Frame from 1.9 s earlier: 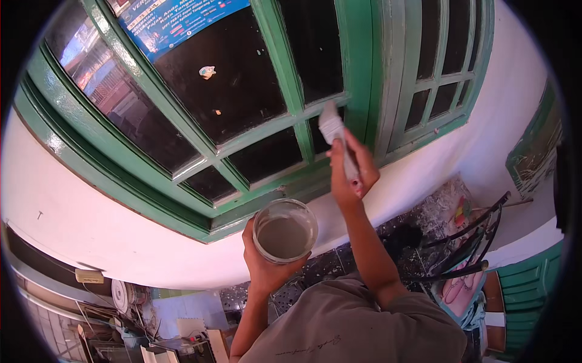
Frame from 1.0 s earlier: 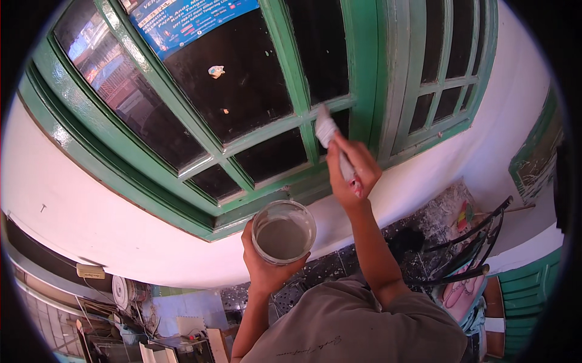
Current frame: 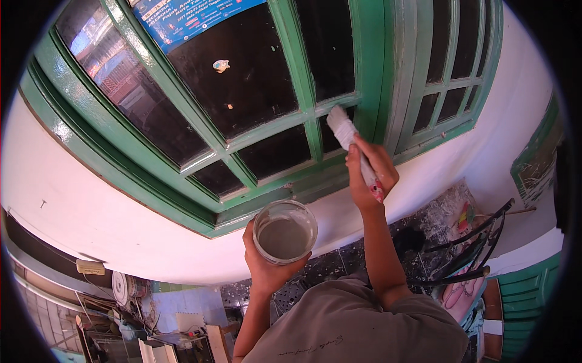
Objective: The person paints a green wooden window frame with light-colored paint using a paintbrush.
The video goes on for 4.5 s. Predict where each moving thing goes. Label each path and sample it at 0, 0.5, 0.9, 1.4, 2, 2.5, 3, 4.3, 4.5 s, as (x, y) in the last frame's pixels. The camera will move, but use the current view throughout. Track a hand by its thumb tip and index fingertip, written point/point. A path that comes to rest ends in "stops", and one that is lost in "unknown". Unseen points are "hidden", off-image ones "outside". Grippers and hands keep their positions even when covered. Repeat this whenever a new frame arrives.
white-handled paintbrush: (356, 151) (358, 141) (383, 138) (351, 136) (338, 152) (390, 134) (331, 161) (336, 156) (329, 179)
right hand: (349, 150)/(352, 138) (351, 141)/(357, 129) (379, 132)/(385, 119) (346, 139)/(346, 125) (329, 149)/(329, 135) (385, 129)/(390, 119) (328, 161)/(329, 148) (333, 156)/(331, 141) (329, 182)/(324, 170)

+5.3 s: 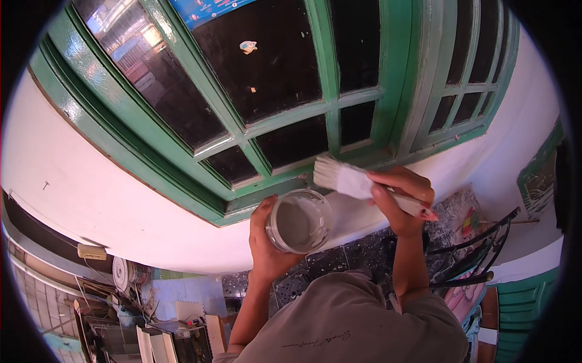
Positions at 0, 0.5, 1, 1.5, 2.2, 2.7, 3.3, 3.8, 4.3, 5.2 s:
white-handled paintbrush: (371, 186) (365, 224) (361, 225) (361, 227) (366, 208) (373, 201) (416, 153) (436, 49) (428, 59) (436, 36)
clear plastic paint jar: (298, 222) (314, 225) (320, 228) (322, 229) (304, 210) (309, 208) (316, 202) (305, 211) (300, 218) (299, 224)
left hand: (311, 239)/(267, 201) (311, 235)/(292, 201) (306, 239)/(300, 205) (310, 242)/(304, 210) (325, 235)/(281, 197) (332, 235)/(288, 196) (342, 230)/(297, 188) (335, 237)/(288, 199) (330, 246)/(283, 206) (329, 249)/(282, 210)
right hand: (374, 188)/(372, 173) (358, 216)/(357, 215) (349, 220)/(352, 218) (351, 223)/(355, 222) (370, 213)/(367, 196) (380, 202)/(375, 189) (428, 158)/(422, 148) (439, 42)/(437, 35) (431, 50)/(428, 47) (433, 26)/(429, 25)

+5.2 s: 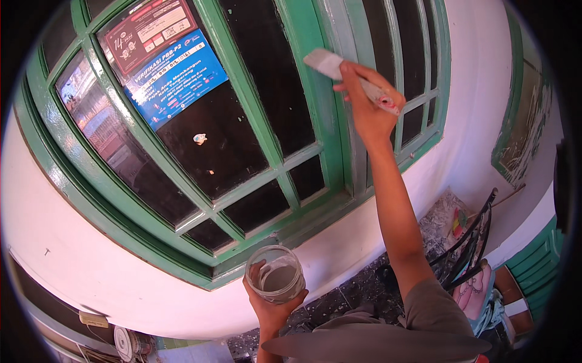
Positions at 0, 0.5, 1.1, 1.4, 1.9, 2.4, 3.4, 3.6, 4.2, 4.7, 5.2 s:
white-handled paintbrush: (350, 79) (354, 146) (350, 147) (353, 143) (347, 176) (365, 197) (350, 273) (348, 272) (354, 262) (362, 265) (352, 272)
clear plastic paint jar: (275, 275) (278, 270) (275, 269) (275, 271) (273, 273) (280, 273) (317, 275) (318, 275) (324, 268) (315, 268) (305, 278)
left hand: (307, 291)/(258, 266) (310, 288)/(263, 261) (308, 287)/(260, 259) (307, 288)/(258, 262) (306, 290)/(257, 261) (307, 292)/(258, 261) (310, 286)/(297, 258) (311, 287)/(300, 260) (319, 280)/(303, 252) (327, 287)/(289, 253) (325, 300)/(278, 266)
right hand: (345, 72)/(344, 70) (345, 140)/(350, 148) (347, 143)/(346, 140) (344, 137)/(345, 134) (346, 174)/(346, 170) (361, 191)/(361, 187) (339, 272)/(345, 269) (338, 270)/(344, 268) (341, 263)/(349, 260) (353, 264)/(354, 260) (366, 273)/(363, 263)

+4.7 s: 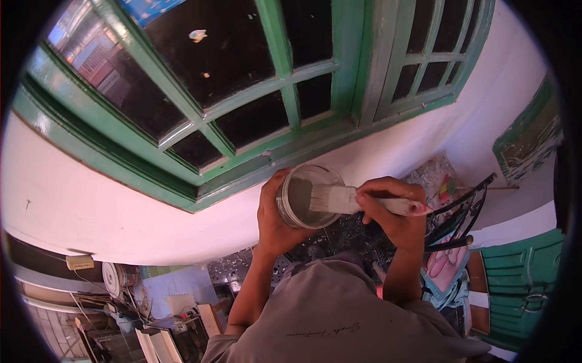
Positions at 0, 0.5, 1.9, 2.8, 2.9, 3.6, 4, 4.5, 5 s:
white-handled paintbrush: (366, 202) (352, 208) (385, 105) hidden hidden outside hidden hidden hidden
clear plastic paint jar: (310, 196) (299, 206) (314, 133) (301, 137) (300, 136) (306, 142) (311, 141) (307, 140) (306, 143)
left hand: (319, 220)/(284, 176) (317, 234)/(271, 188) (342, 161)/(289, 120) (330, 163)/(275, 126) (330, 163)/(275, 127) (334, 170)/(285, 129) (337, 169)/(286, 126) (335, 168)/(284, 126) (335, 172)/(282, 129)
right hand: (357, 199)/(358, 195) (367, 212)/(365, 200) (402, 112)/(397, 100) unknown

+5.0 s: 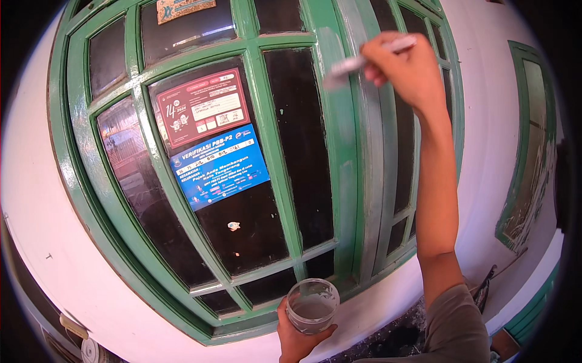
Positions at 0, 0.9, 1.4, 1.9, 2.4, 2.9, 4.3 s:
white-handled paintbrush: (367, 61) (340, 18) (372, 224) (376, 101) (373, 219) (369, 202) (364, 262)
clear plastic paint jar: (312, 306) (307, 311) (308, 316) (311, 322) (308, 328) (305, 338) (302, 342)
left hand: (336, 326)/(292, 296) (330, 331)/(288, 300) (332, 338)/(291, 304) (333, 343)/(292, 311) (330, 350)/(291, 316) (328, 359)/(289, 326) (325, 361)/(285, 329)
right hand: (359, 60)/(364, 70) (359, 7)/(358, 20) (375, 223)/(378, 221) (371, 109)/(371, 109) (372, 217)/(374, 215) (369, 214)/(370, 205) (362, 261)/(364, 258)

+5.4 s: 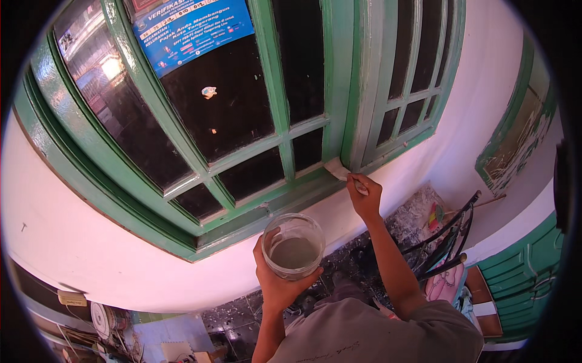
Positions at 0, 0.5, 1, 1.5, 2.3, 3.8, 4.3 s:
white-handled paintbrush: (346, 176) (377, 227) (342, 249) (335, 256) (361, 201) (380, 147) (359, 161)
clear plastic paint jar: (293, 246) (297, 246) (304, 247) (304, 249) (315, 208) (322, 186) (311, 207)
left hand: (321, 269)/(269, 233) (309, 260)/(272, 231) (307, 255)/(278, 228) (303, 256)/(281, 231) (334, 226)/(292, 198) (345, 205)/(297, 177) (336, 223)/(287, 198)
right hand: (349, 179)/(349, 176) (393, 218)/(386, 217) (335, 250)/(338, 246) (329, 259)/(331, 255) (369, 216)/(360, 196) (393, 152)/(385, 142) (365, 164)/(361, 157)

